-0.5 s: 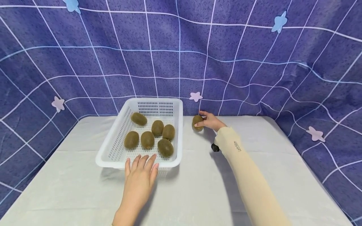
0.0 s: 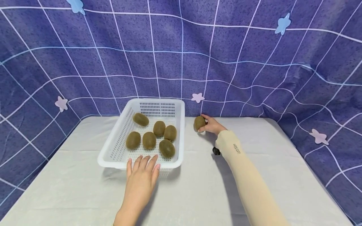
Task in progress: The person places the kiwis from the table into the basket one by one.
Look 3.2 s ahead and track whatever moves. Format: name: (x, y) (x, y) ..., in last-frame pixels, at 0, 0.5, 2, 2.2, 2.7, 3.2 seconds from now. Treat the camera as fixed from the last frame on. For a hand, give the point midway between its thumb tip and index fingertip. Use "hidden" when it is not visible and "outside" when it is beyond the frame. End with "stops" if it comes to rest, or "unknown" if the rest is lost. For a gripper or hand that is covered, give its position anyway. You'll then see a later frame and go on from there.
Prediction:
brown kiwi: (199, 124) (199, 124) (190, 99) (184, 98) (167, 103) (151, 118)
right hand: (196, 122) (196, 123) (186, 101) (181, 99) (164, 103) (149, 117)

